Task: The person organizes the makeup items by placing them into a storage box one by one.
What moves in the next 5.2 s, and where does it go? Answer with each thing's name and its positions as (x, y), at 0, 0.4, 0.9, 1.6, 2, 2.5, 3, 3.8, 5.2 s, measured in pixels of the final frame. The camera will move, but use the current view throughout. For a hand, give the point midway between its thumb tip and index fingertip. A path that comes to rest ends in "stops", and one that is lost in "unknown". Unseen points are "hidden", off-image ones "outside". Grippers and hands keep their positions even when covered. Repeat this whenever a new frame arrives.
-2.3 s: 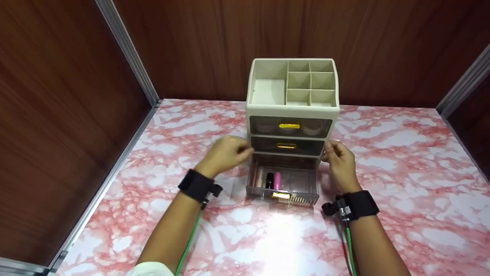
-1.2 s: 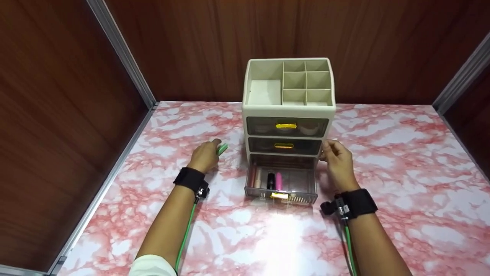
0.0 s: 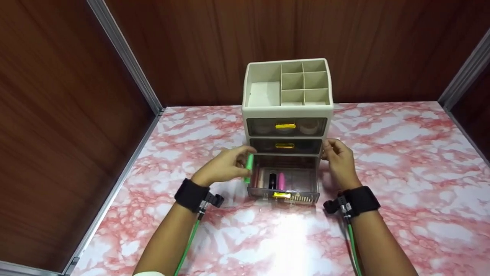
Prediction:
green lip balm tube: (249, 168) (279, 170) (292, 175) (289, 177) (286, 179) (284, 178) stops
left hand: (258, 161) (289, 162) (303, 169) (294, 179) (288, 180) (288, 179) (289, 169) (252, 126) (254, 127)
right hand: (326, 139) (326, 139) (326, 138) (325, 139) (326, 139) (326, 139) (326, 139) (328, 140) (358, 179)

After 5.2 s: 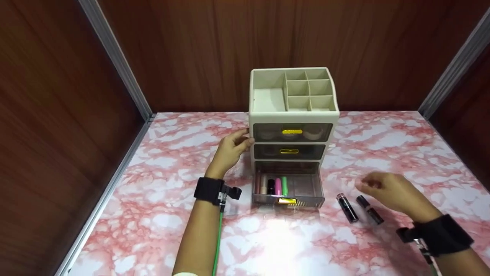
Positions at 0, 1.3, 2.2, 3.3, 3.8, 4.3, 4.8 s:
black lipstick with metallic band: (370, 209) (337, 185) (296, 181) (290, 184) (289, 185) stops
right hand: (361, 183) (337, 174) (296, 172) (294, 182) (294, 183) (300, 179) (311, 172)

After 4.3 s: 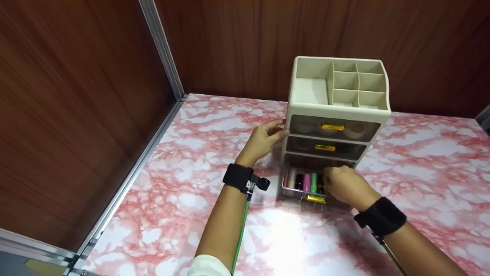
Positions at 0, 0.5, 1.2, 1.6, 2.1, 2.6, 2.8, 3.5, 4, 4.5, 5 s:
black lipstick with clear top: (381, 216) (381, 216) (381, 216) (380, 215) (379, 217) (378, 202) (372, 192) (349, 177) (335, 180) (329, 184) (327, 186)
right hand: (333, 178) (347, 172) (380, 189) (378, 204) (374, 203) (373, 188) (368, 179) (351, 162) (336, 168) (335, 176) (334, 177)

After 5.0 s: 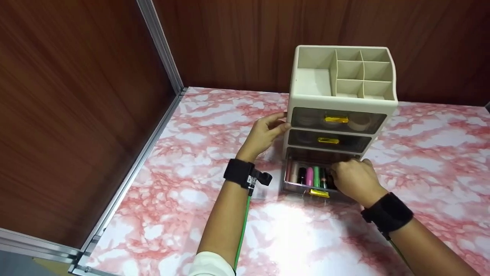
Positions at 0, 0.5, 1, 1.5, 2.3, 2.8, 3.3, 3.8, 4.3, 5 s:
black lipstick with clear top: (331, 179) (330, 180) (331, 179) (343, 179) stops
clear plastic drawer with gold handle: (321, 180) (321, 180) (321, 180) (321, 180) (321, 180) (321, 180) (321, 179) (321, 179) (323, 176) (323, 165)
left hand: (292, 117) (293, 118) (293, 118) (294, 118) (291, 129) (281, 177) (286, 182) (285, 187) (288, 182) (292, 167)
right hand: (338, 170) (340, 171) (335, 167) (344, 166) (369, 176) (360, 195) (360, 201) (360, 202) (362, 194) (360, 176)

